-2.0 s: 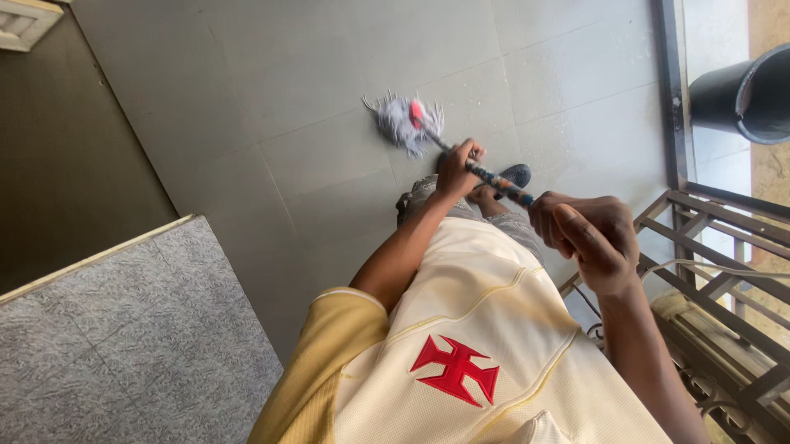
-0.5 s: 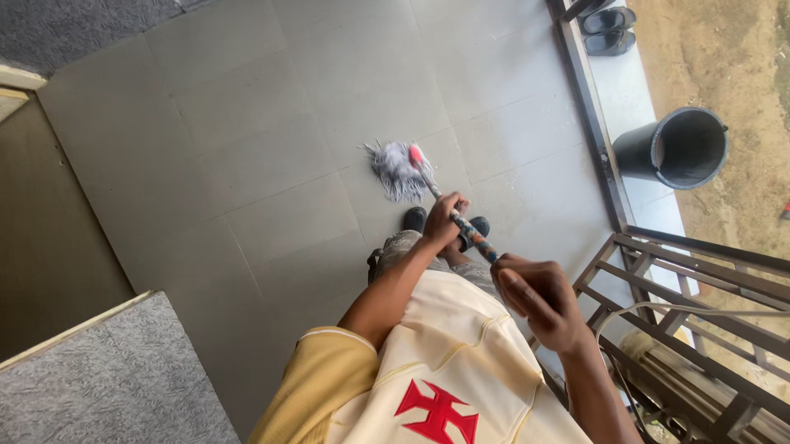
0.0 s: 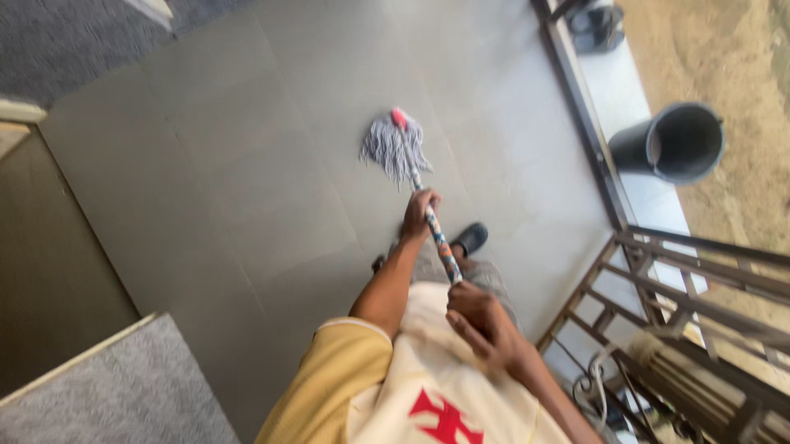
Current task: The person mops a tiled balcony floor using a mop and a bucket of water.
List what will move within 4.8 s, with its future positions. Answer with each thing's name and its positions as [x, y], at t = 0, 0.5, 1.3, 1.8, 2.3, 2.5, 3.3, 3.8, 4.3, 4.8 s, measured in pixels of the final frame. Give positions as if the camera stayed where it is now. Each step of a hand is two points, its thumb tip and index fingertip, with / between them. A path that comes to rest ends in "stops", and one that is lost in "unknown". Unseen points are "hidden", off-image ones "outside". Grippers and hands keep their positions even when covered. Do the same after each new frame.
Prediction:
string mop with red hub and patterned handle: [401, 125] [451, 159] [514, 160] [522, 115] [562, 172] [552, 147] [587, 122] [599, 110] [606, 77] [623, 87]
left hand: [440, 199]/[437, 201] [478, 210]/[474, 211] [535, 202]/[526, 207] [543, 201]/[531, 198] [575, 225]/[558, 229] [564, 216]/[548, 222] [595, 191]/[577, 192] [611, 177]/[597, 179] [594, 159]/[581, 160] [608, 164]/[596, 162]
right hand: [453, 315]/[477, 324] [519, 300]/[540, 311] [647, 284]/[665, 301] [648, 288]/[658, 299] [715, 325]/[718, 337] [698, 315]/[699, 323] [728, 268]/[733, 280] [759, 206]/[752, 242] [754, 207]/[745, 233] [721, 179]/[724, 212]

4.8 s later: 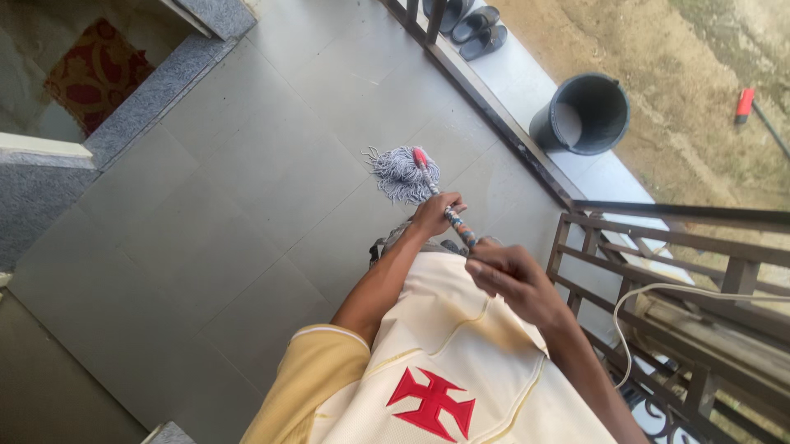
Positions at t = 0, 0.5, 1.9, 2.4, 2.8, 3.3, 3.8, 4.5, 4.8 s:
string mop with red hub and patterned handle: [422, 162] [415, 135] [502, 133] [493, 129] [532, 141] [534, 136] [516, 105] [504, 89] [479, 66]
left hand: [466, 209]/[458, 209] [472, 195]/[472, 195] [534, 193]/[525, 191] [530, 182]/[525, 184] [551, 188]/[544, 189] [552, 189]/[545, 190] [530, 173]/[523, 176] [525, 157]/[518, 158] [517, 153]/[512, 153]
right hand: [472, 264]/[491, 289] [502, 252]/[521, 278] [658, 239]/[659, 259] [667, 217]/[674, 242] [677, 240]/[687, 257] [660, 226]/[671, 249] [635, 219]/[648, 235] [629, 181]/[639, 200] [616, 160]/[622, 190]

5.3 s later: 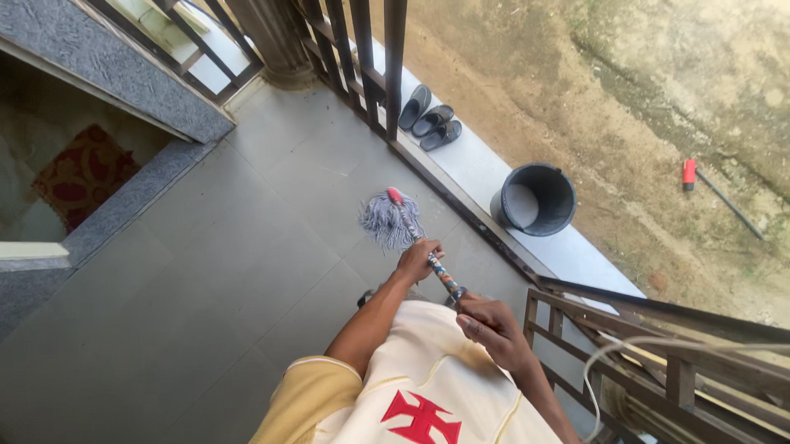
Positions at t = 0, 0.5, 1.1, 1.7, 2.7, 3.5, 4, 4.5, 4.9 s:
string mop with red hub and patterned handle: [396, 200] [429, 211] [446, 188] [458, 163] [473, 172] [446, 146] [451, 161] [479, 184] [437, 226]
left hand: [443, 258]/[439, 257] [472, 252]/[470, 252] [492, 243]/[489, 244] [489, 235]/[486, 235] [512, 233]/[509, 232] [504, 211]/[501, 210] [488, 213]/[485, 208] [518, 232]/[515, 230] [485, 251]/[488, 247]
right hand: [463, 317]/[479, 333] [493, 288]/[505, 313] [547, 287]/[562, 308] [561, 298]/[583, 306] [595, 261]/[596, 284] [575, 224]/[584, 251] [538, 234]/[556, 249] [573, 235]/[580, 259] [598, 238]/[610, 265]

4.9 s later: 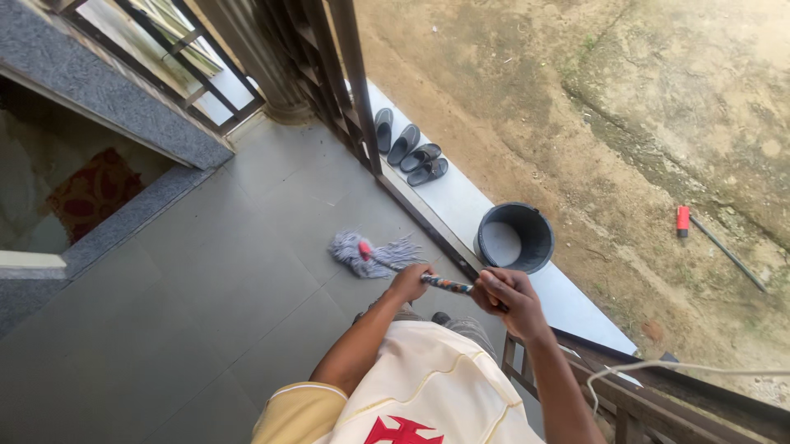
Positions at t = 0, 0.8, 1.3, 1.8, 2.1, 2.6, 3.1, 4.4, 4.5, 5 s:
string mop with red hub and patterned handle: [367, 252] [415, 254] [426, 244] [348, 291] [393, 278] [370, 304] [338, 335] [372, 302] [386, 287] [317, 348]
left hand: [429, 279]/[433, 276] [471, 291]/[468, 288] [482, 291]/[479, 290] [427, 315]/[426, 312] [465, 306]/[464, 304] [447, 325]/[443, 320] [436, 343]/[419, 350] [463, 303]/[453, 311] [475, 291]/[466, 296] [418, 319]/[414, 329]
right hand: [487, 271]/[500, 298] [528, 340]/[542, 365] [519, 365]/[535, 384] [502, 352]/[518, 375] [506, 377]/[522, 403] [466, 417]/[492, 439] [476, 440]/outside [539, 348]/[555, 387] [534, 351]/[553, 388] [458, 388]/[487, 410]

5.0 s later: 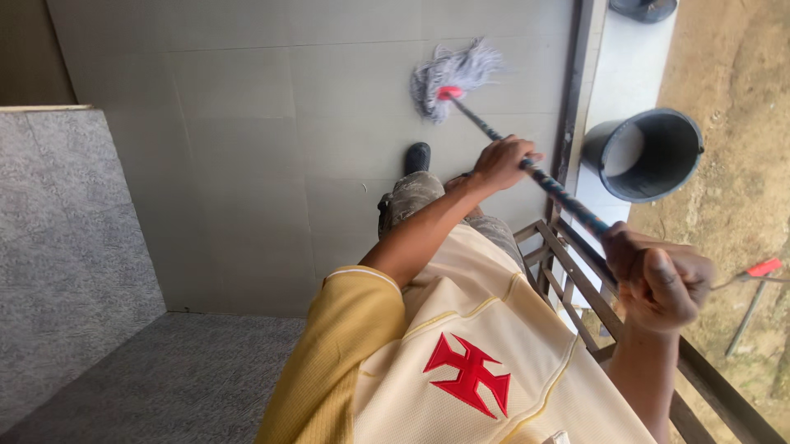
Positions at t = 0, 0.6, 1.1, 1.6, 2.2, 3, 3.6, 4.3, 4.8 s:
string mop with red hub and patterned handle: [451, 95] [343, 100] [271, 127] [231, 175] [177, 194] [168, 233] [199, 199] [221, 237] [254, 178]
left hand: [544, 156]/[527, 162] [445, 143]/[432, 153] [388, 151]/[386, 158] [331, 143]/[333, 158] [285, 160]/[287, 167] [255, 176]/[260, 181] [289, 141]/[293, 147] [303, 160]/[307, 165] [336, 114]/[338, 118]
right hand: [660, 258]/[648, 296] [426, 241]/[444, 275] [361, 264]/[396, 271] [319, 214]/[341, 229] [256, 242]/[279, 242] [164, 268]/[195, 261] [199, 225]/[226, 246] [214, 205]/[238, 220] [280, 196]/[299, 194]

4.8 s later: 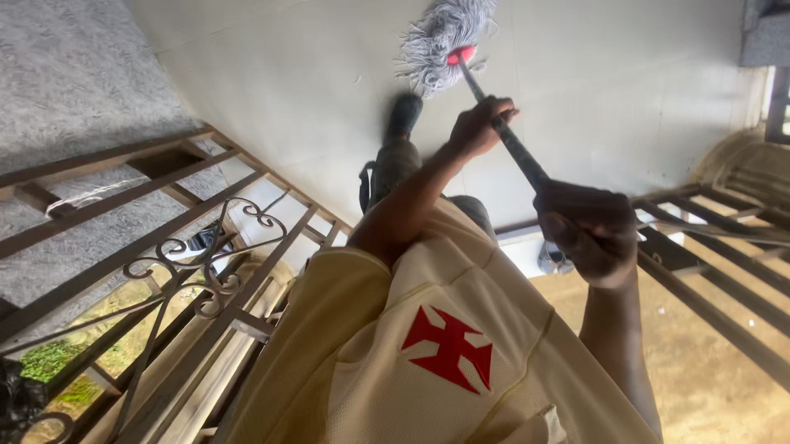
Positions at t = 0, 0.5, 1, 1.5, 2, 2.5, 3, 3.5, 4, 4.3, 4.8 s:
string mop with red hub and patterned handle: [460, 58] [398, 127] [457, 151] [367, 152] [428, 149] [354, 179] [431, 169] [401, 186] [533, 210] [506, 237] [554, 285]
left hand: [516, 115]/[509, 113] [469, 159]/[463, 162] [493, 176]/[488, 176] [448, 186]/[442, 187] [477, 192]/[470, 191] [441, 211]/[432, 211] [473, 209]/[465, 210] [457, 232]/[446, 231] [517, 243]/[513, 242] [509, 259]/[501, 254] [539, 290]/[531, 287]
right hand: [553, 219]/[550, 229] [540, 266]/[539, 286] [514, 310]/[522, 320] [509, 299]/[501, 321] [472, 317]/[468, 327] [502, 323]/[493, 346] [451, 333]/[447, 351] [544, 349]/[522, 379] [529, 381]/[513, 388] [587, 417]/[563, 431] outside

